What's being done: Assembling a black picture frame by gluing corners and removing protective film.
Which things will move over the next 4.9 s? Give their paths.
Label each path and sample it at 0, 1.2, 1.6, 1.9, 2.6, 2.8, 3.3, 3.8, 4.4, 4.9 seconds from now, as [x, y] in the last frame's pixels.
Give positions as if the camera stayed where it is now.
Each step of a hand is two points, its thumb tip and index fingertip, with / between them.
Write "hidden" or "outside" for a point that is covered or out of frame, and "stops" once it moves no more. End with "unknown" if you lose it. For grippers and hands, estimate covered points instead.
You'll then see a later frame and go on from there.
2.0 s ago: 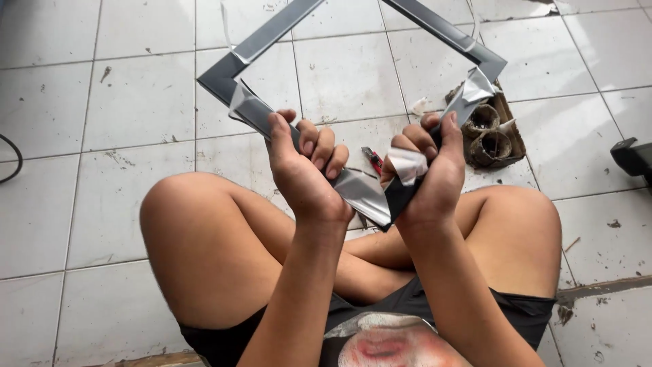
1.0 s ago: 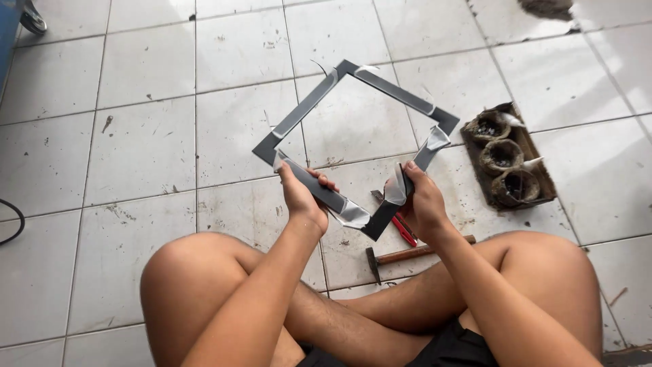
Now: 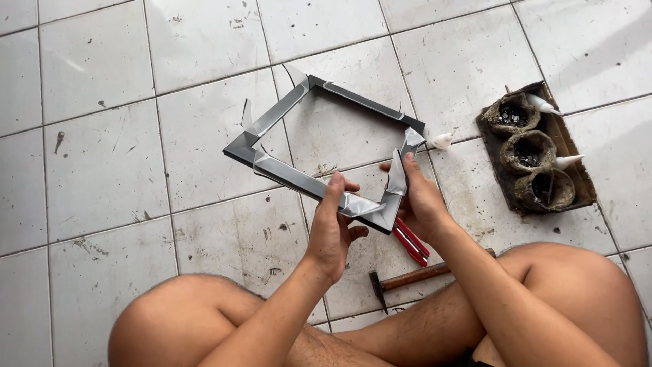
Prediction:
black picture frame: [326, 150] [338, 143] stops
left hand: [338, 175]/[357, 189] [374, 196]/[360, 186] [370, 191]/[358, 188] [374, 195]/[355, 187] [357, 184]/[350, 186] [356, 183]/[349, 185] [355, 184]/[348, 184] [353, 189]/[345, 184] [343, 180]/[345, 183] [342, 181]/[344, 184]
right hand: [413, 153]/[384, 167] [381, 226]/[392, 205] [383, 214]/[383, 210] [408, 185]/[404, 186] [389, 192]/[395, 184] [386, 199]/[392, 195] [391, 197]/[388, 195] [388, 196]/[400, 190] [389, 195]/[389, 201] [393, 192]/[384, 191]

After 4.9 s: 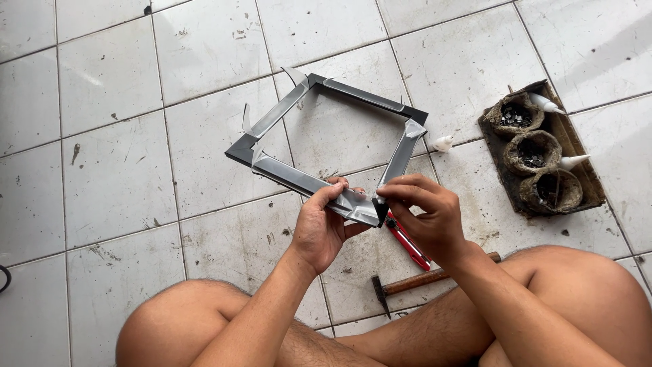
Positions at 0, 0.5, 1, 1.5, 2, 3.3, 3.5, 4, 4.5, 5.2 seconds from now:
black picture frame: [328, 147] [329, 146] [329, 146] [329, 146] [329, 146] [330, 145] [330, 145] [335, 149] [368, 121] [368, 116]
left hand: [337, 183]/[339, 186] [334, 184]/[337, 185] [333, 183]/[336, 185] [333, 183]/[335, 186] [332, 183]/[336, 185] [332, 184]/[334, 186] [332, 184]/[334, 186] [337, 181]/[338, 184] [346, 178]/[355, 180] [349, 173]/[356, 179]
right hand: [387, 195]/[378, 194] [380, 201]/[375, 192] [382, 202]/[374, 194] [381, 202]/[373, 194] [382, 204]/[372, 196] [387, 196]/[390, 168] [386, 195]/[385, 178] [398, 184]/[394, 177] [434, 188]/[444, 174] [438, 183]/[451, 169]

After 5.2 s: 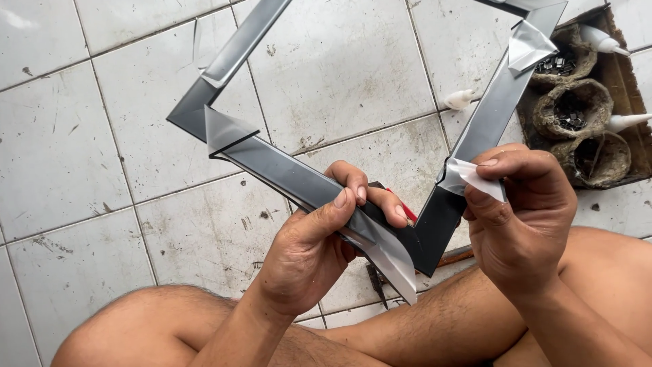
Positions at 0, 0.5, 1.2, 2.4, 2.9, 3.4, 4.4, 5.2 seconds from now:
black picture frame: [372, 92] [359, 84] [341, 89] [324, 80] [274, 60] [276, 62] [225, 122] [276, 90]
left hand: [343, 190]/[355, 196] [353, 198]/[355, 206] [347, 188]/[355, 195] [336, 182]/[342, 181] [313, 178]/[327, 130] [315, 181]/[328, 131] [39, 231]/[9, 202] [272, 184]/[294, 185]
right hand: [475, 195]/[497, 173] [468, 193]/[487, 175] [422, 228]/[455, 141] [490, 164]/[546, 116] [414, 253]/[391, 207] [472, 176]/[437, 184] [413, 179]/[398, 146] [420, 167]/[400, 183]

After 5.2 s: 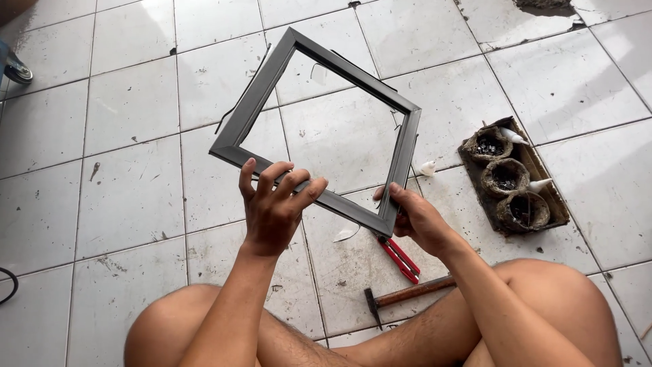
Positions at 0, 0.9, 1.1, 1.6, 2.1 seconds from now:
black picture frame: [318, 133] [324, 144] [310, 136] [307, 139] [318, 139]
red utility knife: [398, 258] [356, 283] [316, 314] stops
left hand: [308, 181]/[322, 181] [325, 183]/[324, 189] [316, 177]/[316, 182] stops
right hand: [392, 182]/[381, 197] [363, 238]/[365, 242] [355, 224]/[371, 197] [338, 245]/[338, 216] [354, 219]/[367, 196]

